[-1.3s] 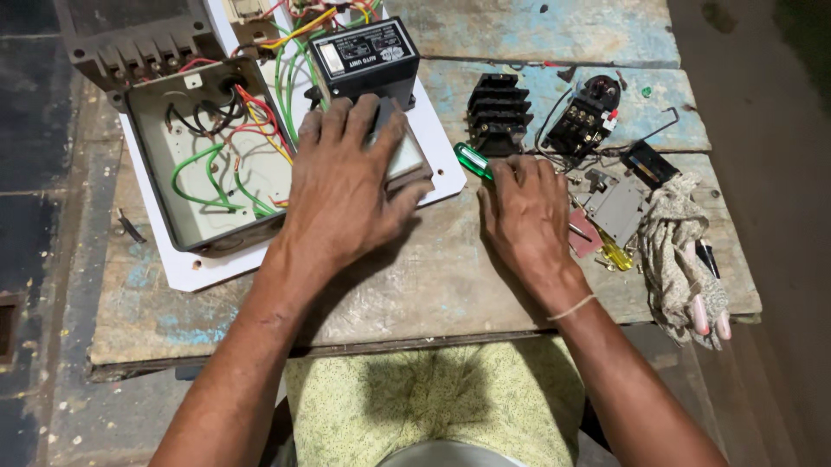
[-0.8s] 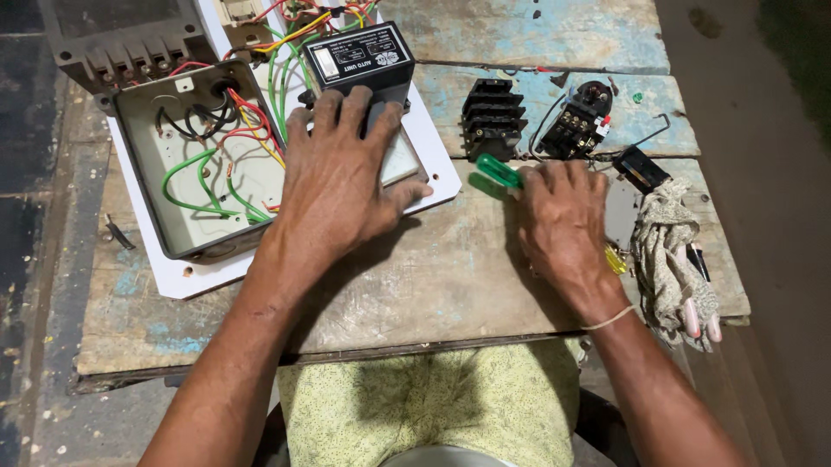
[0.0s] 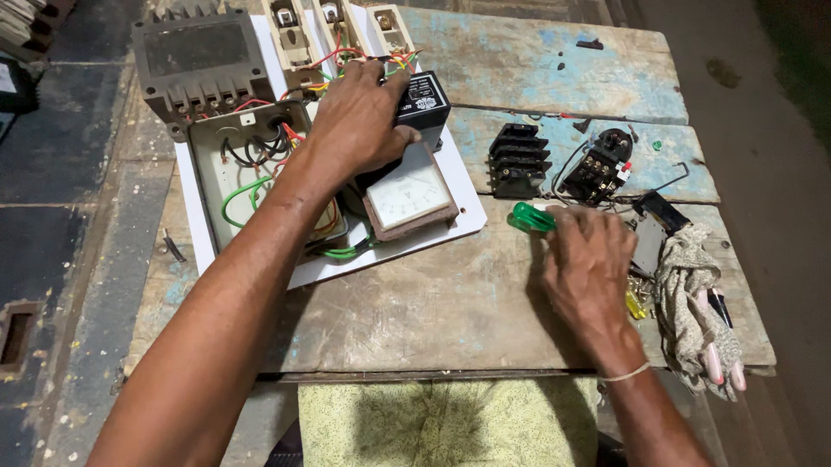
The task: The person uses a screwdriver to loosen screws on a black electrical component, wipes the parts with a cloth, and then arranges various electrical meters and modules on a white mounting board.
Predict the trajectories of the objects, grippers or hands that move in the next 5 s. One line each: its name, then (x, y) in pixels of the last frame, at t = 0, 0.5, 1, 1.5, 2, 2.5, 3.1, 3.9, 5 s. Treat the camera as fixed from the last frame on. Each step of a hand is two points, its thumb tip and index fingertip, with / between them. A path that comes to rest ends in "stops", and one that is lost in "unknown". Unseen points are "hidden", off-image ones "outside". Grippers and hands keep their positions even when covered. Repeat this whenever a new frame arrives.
white mounting board with electrical modules: (312, 145) (312, 145) (324, 133) (328, 134) (328, 140) (318, 153) (314, 174) (306, 173) (308, 176)
black ribbed contactor block: (518, 161) (518, 161) (518, 161) (518, 161) (518, 161) (518, 161) (518, 161) (507, 148) (559, 116)
left hand: (414, 142)/(397, 80) (412, 123)/(401, 81) (287, 57)/(260, 13) (289, 42)/(256, 4) (265, 54)/(236, 20) (242, 71)/(207, 30) (221, 115)/(179, 81) (438, 240)/(475, 170) (468, 191)/(477, 148)
right hand: (551, 233)/(552, 211) (370, 241)/(427, 167) (361, 236)/(416, 153) (383, 228)/(417, 148) (392, 234)/(428, 148) (408, 237)/(436, 148) (424, 255)/(437, 148) (494, 181)/(506, 109) (543, 104)/(578, 63)

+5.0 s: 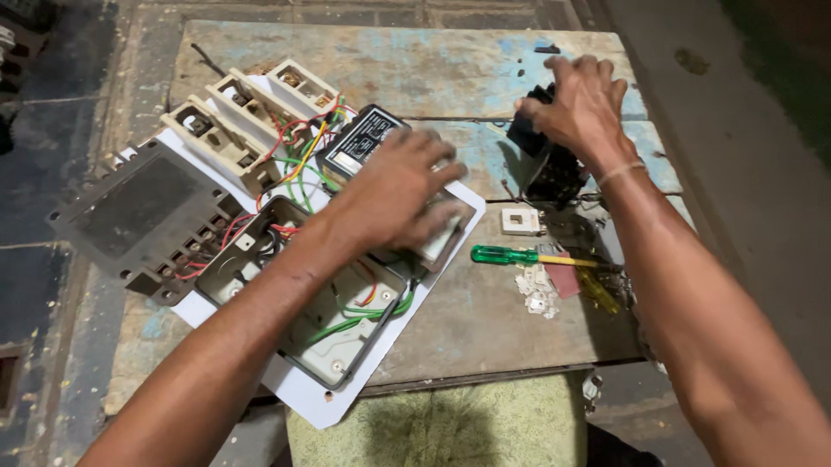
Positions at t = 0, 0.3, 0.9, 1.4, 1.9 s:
white mounting board with electrical modules: (288, 221) (286, 224) (292, 214) (294, 216) (308, 212)
left hand: (456, 213)/(459, 168) (386, 160)/(375, 111) (385, 136)/(363, 87) (248, 83)/(235, 61) (243, 104)/(204, 100)
right hand: (519, 107)/(549, 62) (438, 244)/(454, 169) (423, 258)/(447, 178) (417, 255)/(466, 182) (436, 251)/(467, 181)

